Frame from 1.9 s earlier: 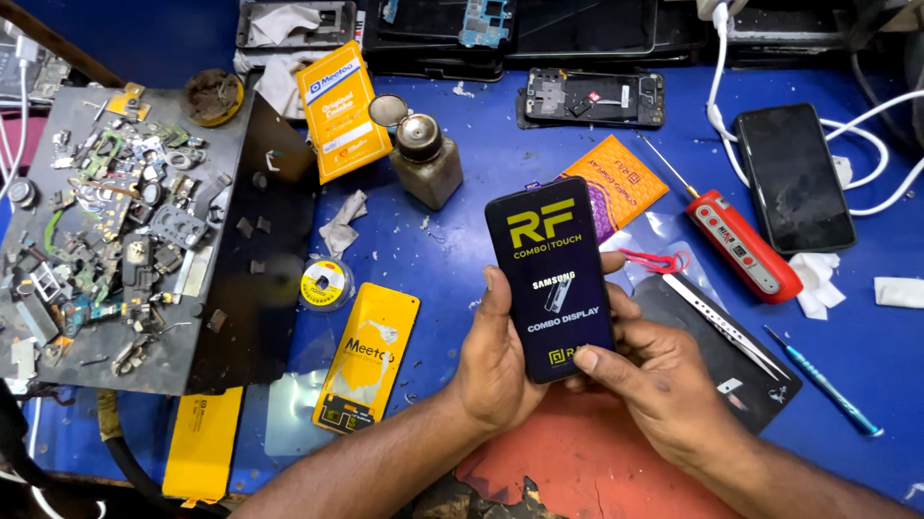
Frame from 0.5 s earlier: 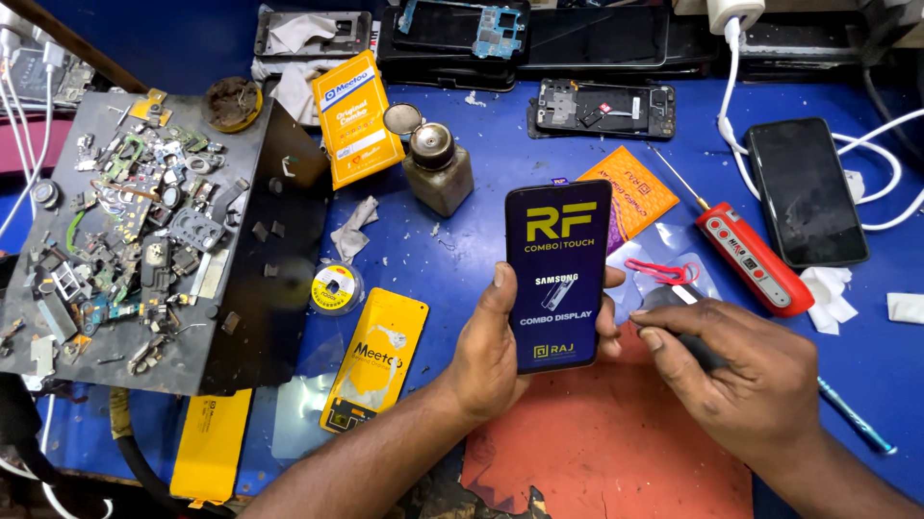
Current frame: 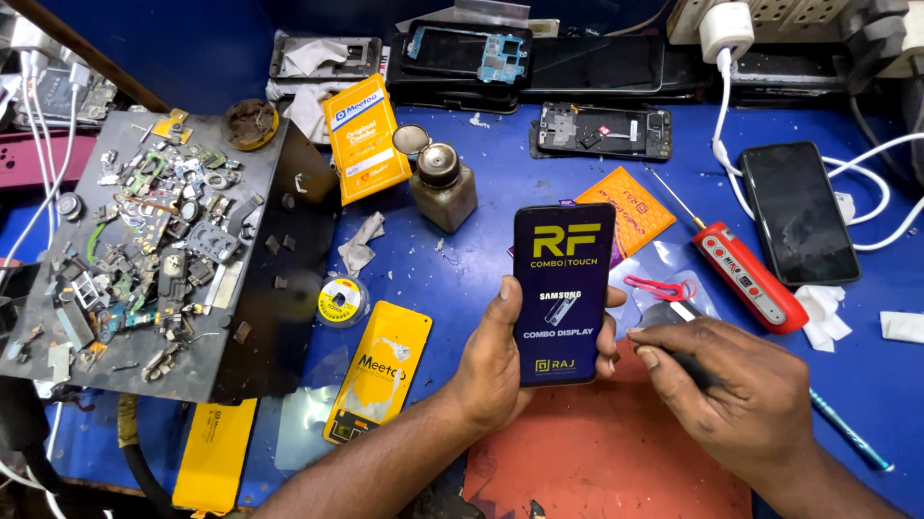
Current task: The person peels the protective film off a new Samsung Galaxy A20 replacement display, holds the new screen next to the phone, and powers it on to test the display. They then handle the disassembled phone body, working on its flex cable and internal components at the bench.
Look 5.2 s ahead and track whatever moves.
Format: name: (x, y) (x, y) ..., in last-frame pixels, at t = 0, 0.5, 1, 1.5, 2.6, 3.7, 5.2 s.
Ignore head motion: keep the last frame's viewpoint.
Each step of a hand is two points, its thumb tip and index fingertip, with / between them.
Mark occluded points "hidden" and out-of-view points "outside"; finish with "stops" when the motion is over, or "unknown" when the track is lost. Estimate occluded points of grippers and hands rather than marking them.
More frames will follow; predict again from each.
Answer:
phone with RF-branded display film: (562, 294) (564, 295) (565, 298) (567, 299) (584, 317) (585, 313) (628, 361)
left hand: (498, 272)/(612, 291) (500, 276)/(611, 294) (503, 276)/(613, 296) (503, 276)/(614, 298) (525, 293)/(628, 325) (530, 292)/(607, 301) (577, 330)/(658, 385)
right hand: (650, 351)/(650, 332) (647, 354)/(648, 335) (645, 355)/(646, 336) (644, 356)/(645, 334) (666, 344)/(670, 330) (603, 403)/(592, 335) (711, 334)/(704, 242)

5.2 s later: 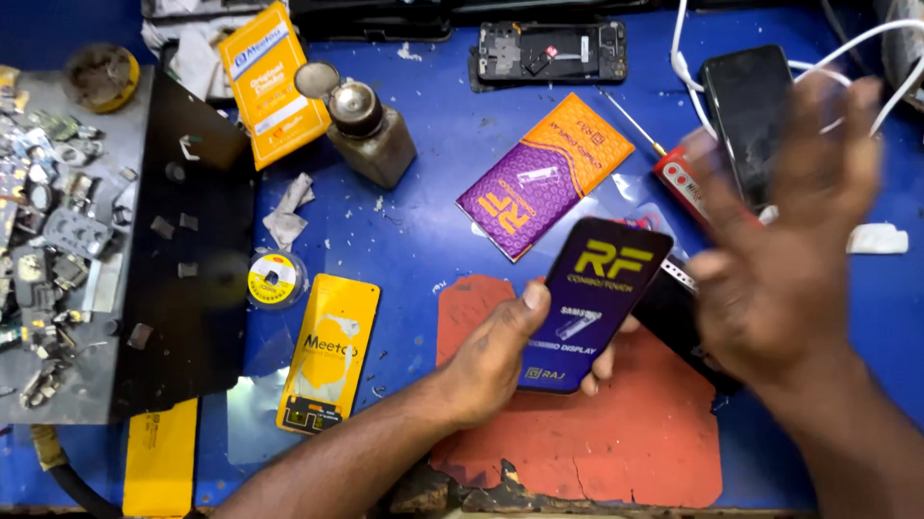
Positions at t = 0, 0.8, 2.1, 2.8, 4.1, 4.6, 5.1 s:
phone with RF-branded display film: (589, 306) (592, 312) (596, 313) (601, 312) (607, 320) stops
left hand: (531, 280)/(622, 326) (547, 303)/(605, 340) (549, 304)/(607, 342) (555, 308)/(602, 344) (592, 341)/(612, 320) (592, 343)/(611, 321) (581, 334)/(600, 343)
right hand: (673, 269)/(664, 166) (633, 292)/(624, 262) (636, 292)/(630, 258) (637, 292)/(630, 258) (651, 288)/(693, 275) (653, 289)/(689, 278) (667, 285)/(704, 252)

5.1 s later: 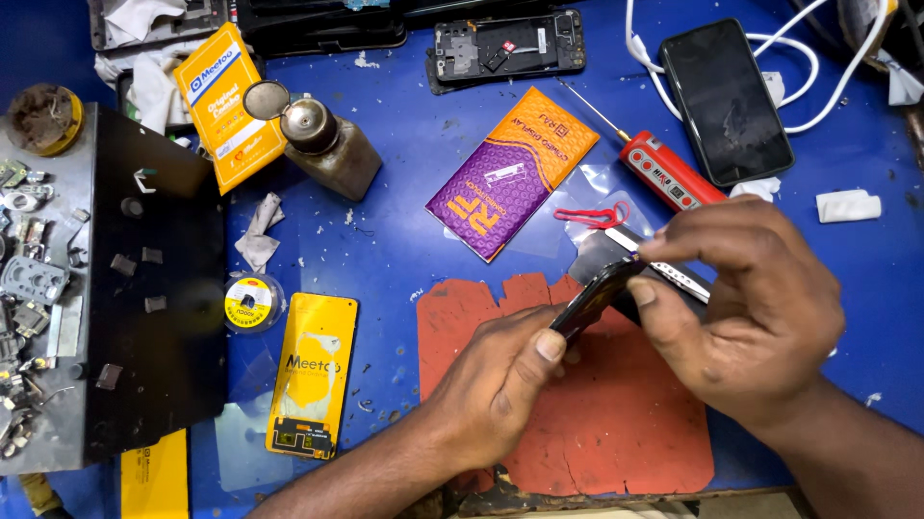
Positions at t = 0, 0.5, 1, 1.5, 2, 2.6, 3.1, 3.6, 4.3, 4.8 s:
phone with RF-branded display film: (577, 316) (579, 313) (578, 316) (578, 316) (576, 320) (576, 319) (580, 317) (586, 323) (531, 281) (512, 265)
left hand: (554, 333)/(580, 336) (558, 332)/(581, 335) (556, 336)/(583, 330) (558, 336)/(583, 327) (556, 337)/(579, 331) (556, 340)/(580, 332) (559, 341)/(582, 328) (559, 353)/(585, 321) (461, 265)/(574, 285) (433, 259)/(532, 247)
right hand: (636, 275)/(668, 240) (639, 280)/(659, 257) (634, 288)/(651, 267) (636, 284)/(652, 267) (633, 286)/(650, 269) (634, 288)/(649, 271) (636, 281)/(621, 254) (640, 300)/(629, 256) (578, 312)/(596, 221) (543, 366)/(524, 309)

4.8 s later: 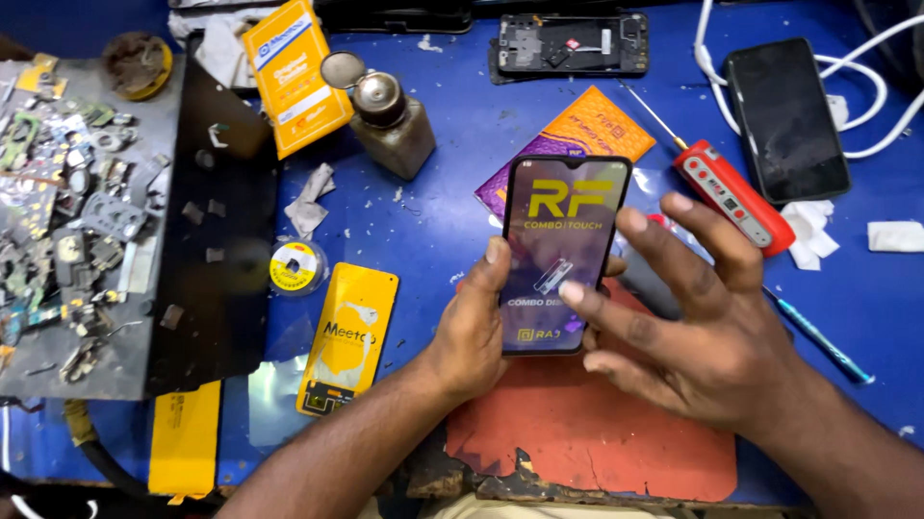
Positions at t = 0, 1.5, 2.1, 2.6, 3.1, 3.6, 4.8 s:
left hand: (487, 240)/(581, 241) (476, 230)/(582, 232) (494, 236)/(604, 262) (488, 231)/(593, 249) (482, 231)/(588, 251) (500, 239)/(594, 241) (495, 239)/(578, 257)
right hand: (583, 357)/(574, 298) (584, 392)/(554, 356) (611, 330)/(631, 237) (607, 329)/(615, 253) (604, 330)/(605, 258) (582, 357)/(571, 298) (603, 345)/(574, 323)

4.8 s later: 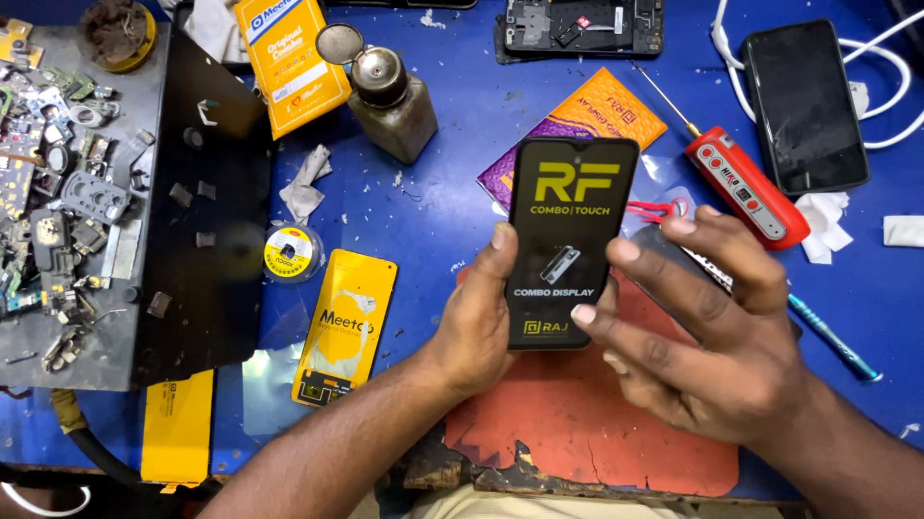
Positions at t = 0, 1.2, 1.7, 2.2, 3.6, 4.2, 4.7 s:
left hand: (499, 226)/(584, 246) (492, 223)/(585, 236) (489, 218)/(604, 238) (489, 214)/(612, 240) (501, 222)/(614, 246) (492, 218)/(615, 245) (501, 220)/(600, 234)
right hand: (609, 338)/(580, 315) (617, 329)/(590, 315) (631, 323)/(605, 303) (610, 360)/(573, 332) (626, 347)/(590, 315) (634, 346)/(595, 322) (602, 334)/(588, 285)

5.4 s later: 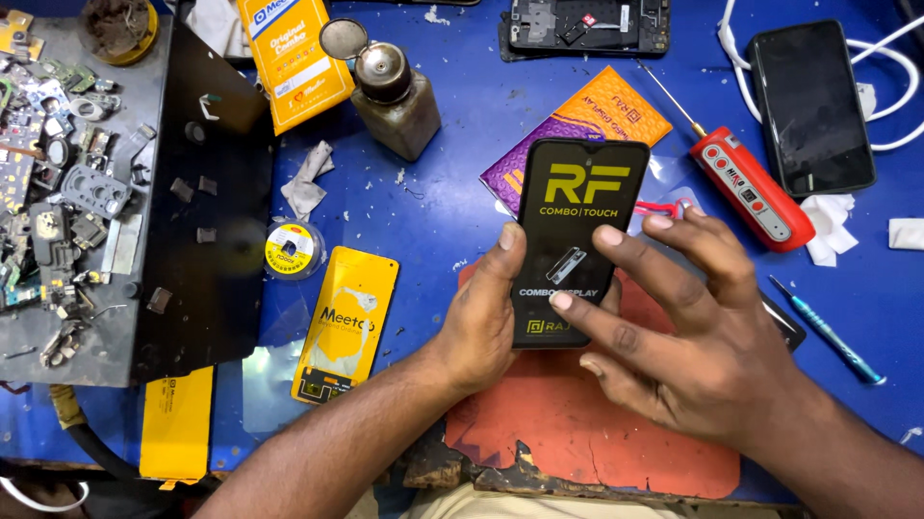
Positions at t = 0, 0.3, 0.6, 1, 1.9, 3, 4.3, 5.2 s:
left hand: (504, 229)/(577, 236) (503, 227)/(584, 249) (499, 221)/(598, 240) (505, 226)/(595, 260) (520, 238)/(593, 249) (502, 224)/(582, 235) (505, 229)/(593, 243) (497, 217)/(620, 249)
right hand: (585, 358)/(565, 313) (591, 364)/(570, 335) (616, 341)/(588, 328) (620, 332)/(602, 315) (568, 362)/(556, 294) (611, 343)/(585, 328) (600, 359)/(566, 340) (629, 365)/(596, 333)

